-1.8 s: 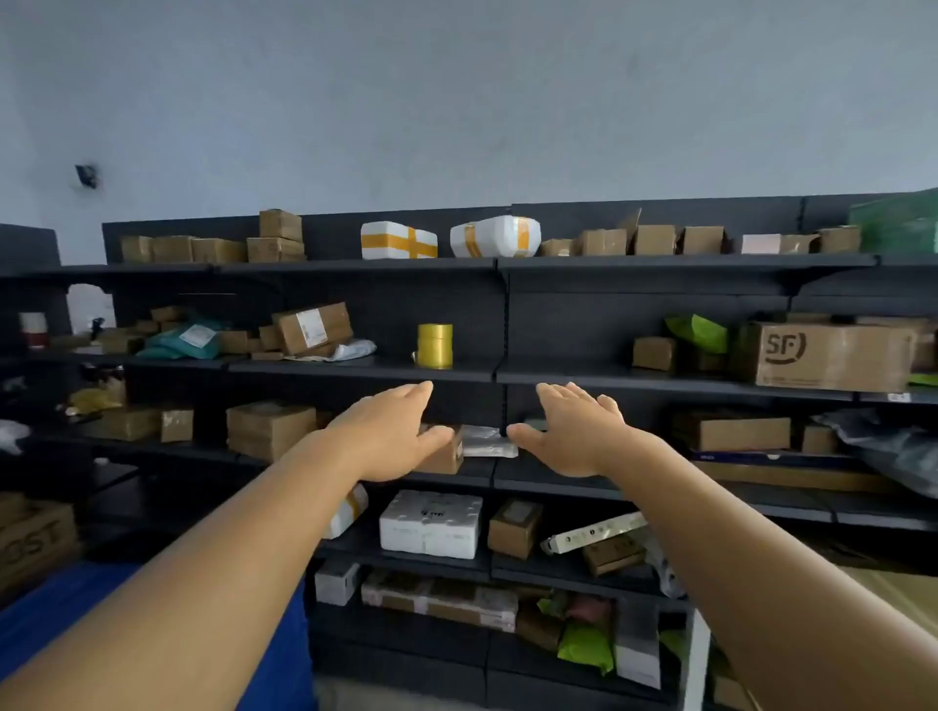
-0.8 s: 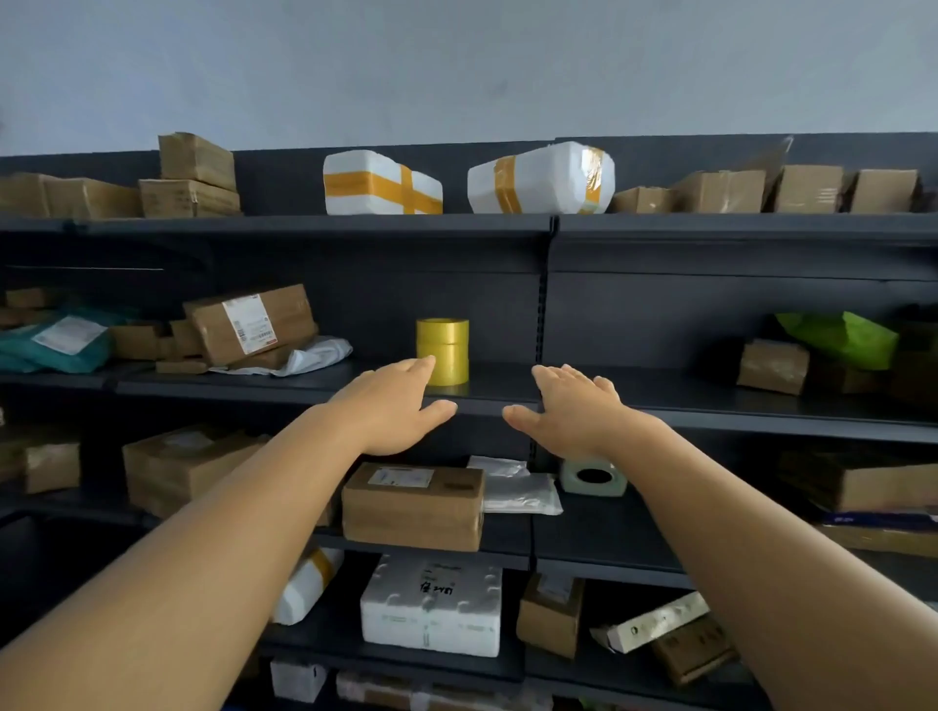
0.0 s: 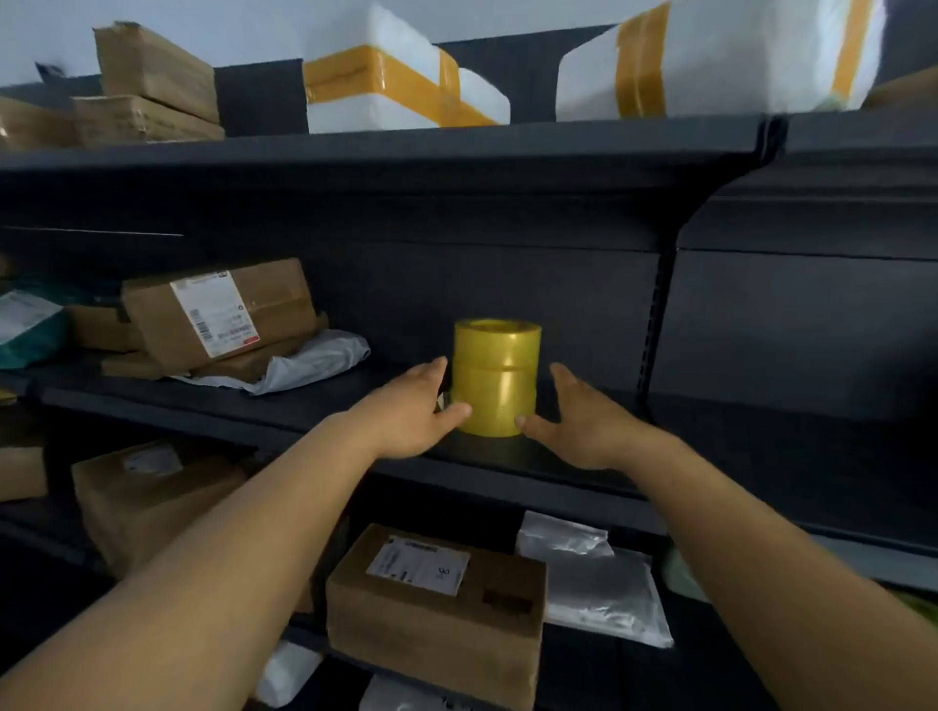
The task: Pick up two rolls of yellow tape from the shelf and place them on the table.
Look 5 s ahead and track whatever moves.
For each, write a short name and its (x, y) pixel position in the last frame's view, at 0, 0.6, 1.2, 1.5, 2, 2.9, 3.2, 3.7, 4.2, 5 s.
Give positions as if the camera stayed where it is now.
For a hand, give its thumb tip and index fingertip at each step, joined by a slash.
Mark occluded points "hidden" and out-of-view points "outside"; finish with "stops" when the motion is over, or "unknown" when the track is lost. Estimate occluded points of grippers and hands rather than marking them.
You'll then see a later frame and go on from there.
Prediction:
yellow tape roll: (497, 344) (495, 343) (497, 343) (512, 338) (602, 368) hidden hidden hidden hidden hidden
stack of yellow tape rolls: (494, 402) (491, 399) (492, 405) (508, 406) (595, 457) hidden hidden hidden hidden hidden
left hand: (472, 402)/(445, 348) (491, 400)/(459, 318) (494, 400)/(462, 317) (513, 404)/(471, 312) (608, 459)/(549, 332) unknown
right hand: (513, 415)/(551, 356) (475, 385)/(545, 325) (479, 386)/(537, 324) (496, 387)/(557, 317) (584, 436)/(652, 338) unknown

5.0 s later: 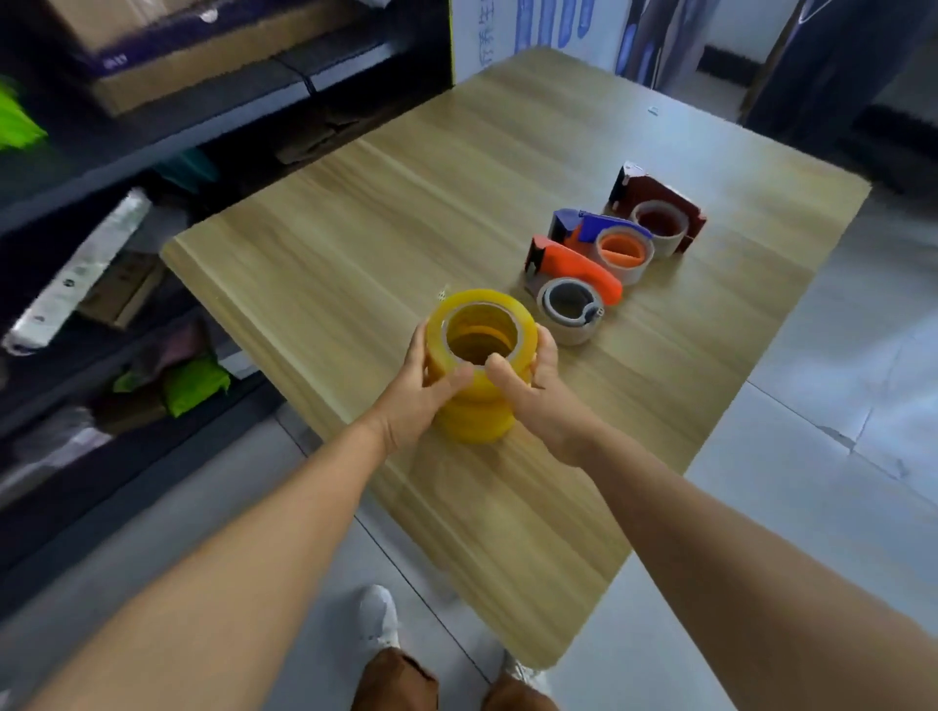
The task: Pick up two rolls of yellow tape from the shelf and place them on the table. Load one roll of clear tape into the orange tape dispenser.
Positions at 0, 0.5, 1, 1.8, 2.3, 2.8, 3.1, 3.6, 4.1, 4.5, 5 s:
yellow tape roll: (481, 339) (474, 348) (456, 303) (441, 256) stops
stack of yellow tape rolls: (476, 408) (482, 415) (473, 368) (465, 317) (456, 316) stops
left hand: (486, 361)/(438, 312) (449, 358)/(409, 348) (432, 316)/(394, 321) (438, 272)/(393, 292) (582, 302)/(497, 284) (608, 317)/(534, 280) (599, 313)/(531, 277) (604, 317)/(532, 290) (544, 305)/(540, 317) (540, 303)/(530, 312) (544, 304)/(539, 303)
right hand: (485, 359)/(535, 316) (490, 362)/(527, 325) (486, 315)/(488, 279) (473, 254)/(477, 227) (574, 288)/(558, 280) (607, 286)/(573, 262) (606, 298)/(562, 274) (594, 297)/(560, 271) (571, 290)/(549, 278) (567, 292)/(547, 278) (571, 292)/(553, 285)

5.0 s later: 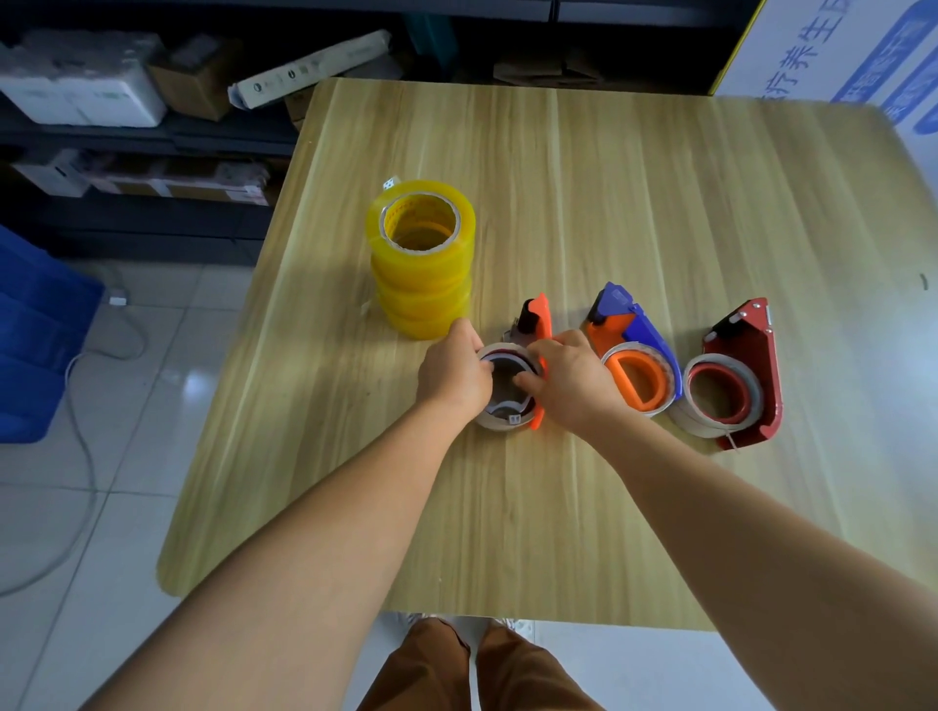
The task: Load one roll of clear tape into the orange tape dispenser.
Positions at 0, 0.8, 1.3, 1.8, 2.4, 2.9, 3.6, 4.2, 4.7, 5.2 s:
orange and grey tape dispenser: (525, 362) (525, 364) (528, 349) (531, 344) (507, 344) stops
thin clear tape roll: (506, 387) (503, 390) (502, 386) (506, 378) (507, 373) (496, 379) (467, 360) (348, 376) (327, 378) (339, 373)
left hand: (485, 354)/(476, 348) (485, 362)/(471, 360) (490, 345)/(477, 341) (494, 364)/(472, 336) (469, 346)/(467, 330) (460, 378)/(456, 336) (431, 324)/(432, 315) (317, 364)/(316, 341) (321, 356)/(306, 323) (396, 251)/(361, 218)
right hand: (514, 366)/(521, 348) (516, 351)/(533, 358) (505, 408)/(504, 400) (512, 385)/(514, 367) (501, 407)/(525, 313) (490, 413)/(510, 316) (464, 393)/(481, 300) (351, 409)/(369, 329) (343, 391)/(367, 316) (414, 275)/(457, 215)

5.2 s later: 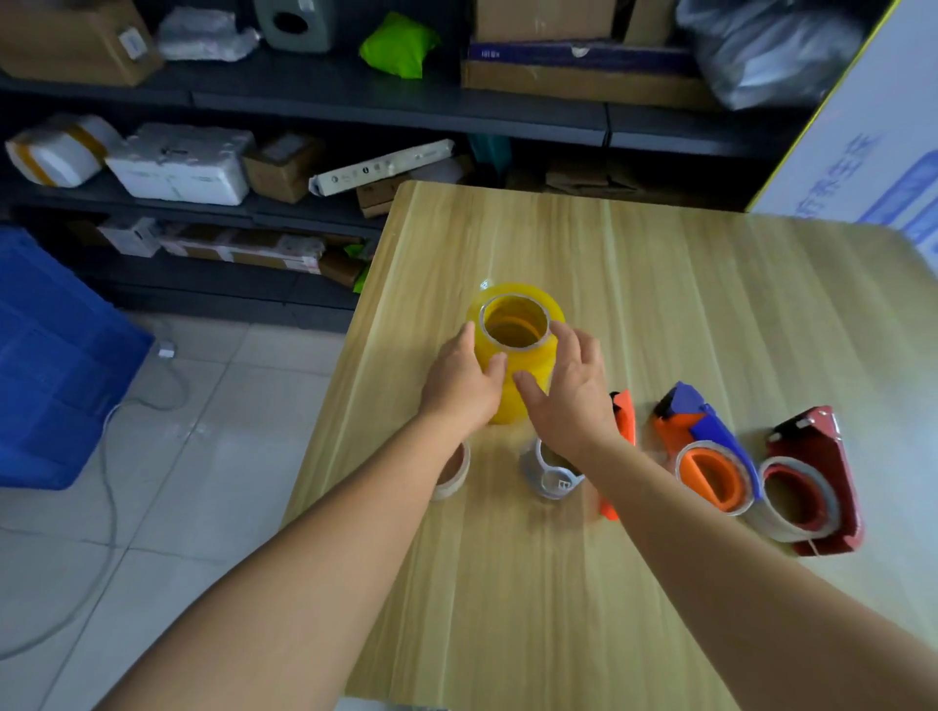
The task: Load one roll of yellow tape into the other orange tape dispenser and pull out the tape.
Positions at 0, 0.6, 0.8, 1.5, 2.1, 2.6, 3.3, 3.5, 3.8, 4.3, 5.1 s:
yellow tape roll: (516, 327) (518, 322) (541, 329) (569, 443) (572, 431) (581, 430) (578, 456) (579, 457) (579, 452) (603, 440) (610, 415)
orange and grey tape dispenser: (589, 466) (589, 466) (589, 466) (589, 466) (589, 466) (589, 466) (632, 405) (632, 404) (626, 402) (658, 391) (674, 376)
left hand: (499, 347)/(464, 314) (501, 323)/(466, 294) (520, 324)/(490, 297) (549, 430)/(530, 414) (548, 417)/(534, 396) (558, 397)/(537, 390) (546, 425)/(527, 430) (568, 435)/(532, 442) (562, 451)/(534, 436) (590, 414)/(561, 413) (645, 413)/(588, 382)
right hand: (516, 369)/(555, 318) (537, 336)/(575, 302) (567, 335)/(602, 302) (602, 443)/(624, 421) (604, 434)/(626, 415) (617, 416)/(628, 382) (620, 430)/(613, 401) (603, 443)/(637, 397) (601, 445)/(624, 405) (636, 433)/(648, 395) (607, 455)/(640, 392)

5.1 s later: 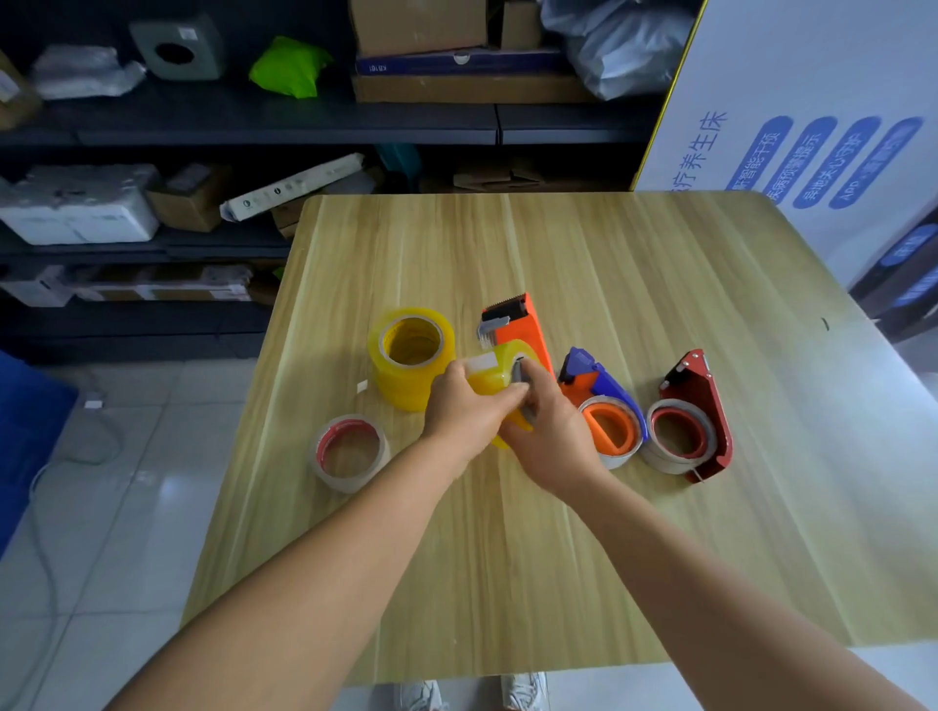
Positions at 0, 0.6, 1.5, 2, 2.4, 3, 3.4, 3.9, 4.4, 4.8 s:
yellow tape roll: (503, 384) (511, 415) (508, 410) (496, 426) (499, 436) (503, 440) (502, 447) (505, 449) (508, 440) (513, 440)
orange and grey tape dispenser: (516, 333) (484, 411) (469, 389) (454, 398) (456, 393) (472, 388) stops
left hand: (523, 376)/(478, 357) (497, 354)/(497, 362) (475, 320)/(468, 334) (459, 320)/(458, 334) (487, 315)/(485, 326) (484, 383)/(492, 348) (479, 376)/(506, 351) (489, 379)/(490, 364) (492, 366)/(495, 356) (494, 374)/(510, 341)
right hand: (496, 419)/(520, 358) (497, 395)/(513, 371) (497, 407)/(511, 368) (461, 413)/(492, 343) (476, 376)/(479, 371) (506, 361)/(496, 367) (505, 366)/(506, 368) (504, 370)/(497, 385) (489, 353)/(504, 384) (511, 346)/(516, 354)

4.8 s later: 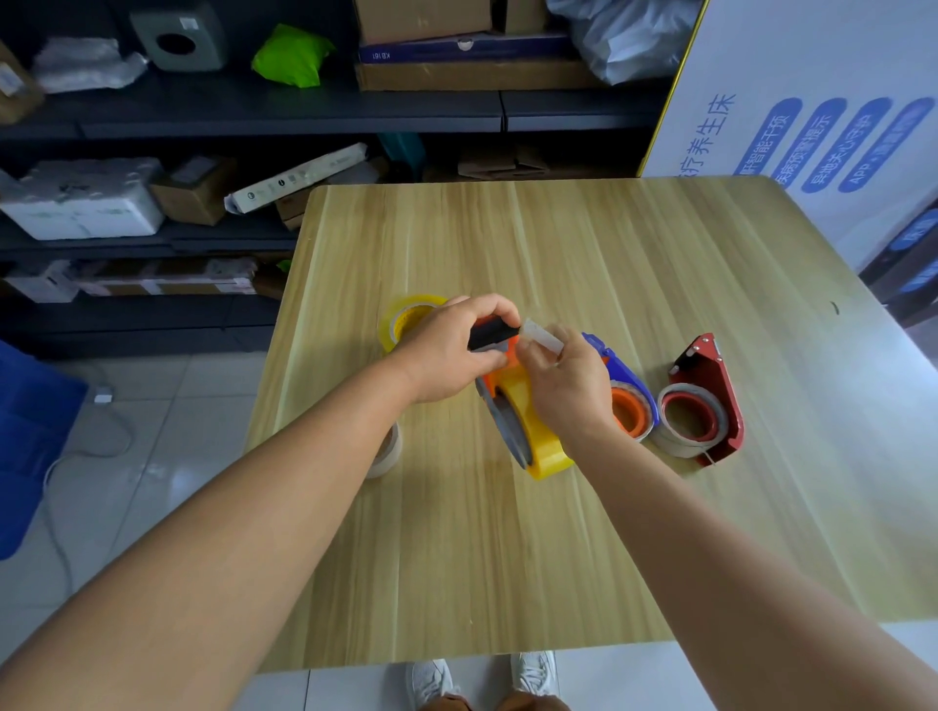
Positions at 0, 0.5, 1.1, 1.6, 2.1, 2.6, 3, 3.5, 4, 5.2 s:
yellow tape roll: (528, 422) (541, 431) (538, 439) (533, 423) (524, 402) (513, 391) (505, 383) (499, 405) (518, 419) (519, 407)
orange and grey tape dispenser: (495, 369) (505, 379) (498, 392) (492, 376) (498, 347) (501, 337) (495, 330) (477, 344) (477, 358) (480, 350)
left hand: (508, 357)/(524, 325) (548, 329)/(538, 317) (519, 337)/(518, 345) (486, 317)/(483, 326) (473, 287)/(476, 294) (465, 263)/(470, 273) (445, 236)/(451, 246) (436, 248)/(445, 256) (420, 244)/(432, 253) (455, 380)/(476, 377)
right hand: (525, 330)/(529, 338) (533, 351)/(532, 356) (517, 357)/(532, 378) (494, 378)/(531, 369) (491, 364)/(522, 380) (488, 374)/(509, 381) (482, 408)/(497, 369) (469, 415)/(478, 392) (485, 413)/(502, 412) (502, 368)/(490, 381)

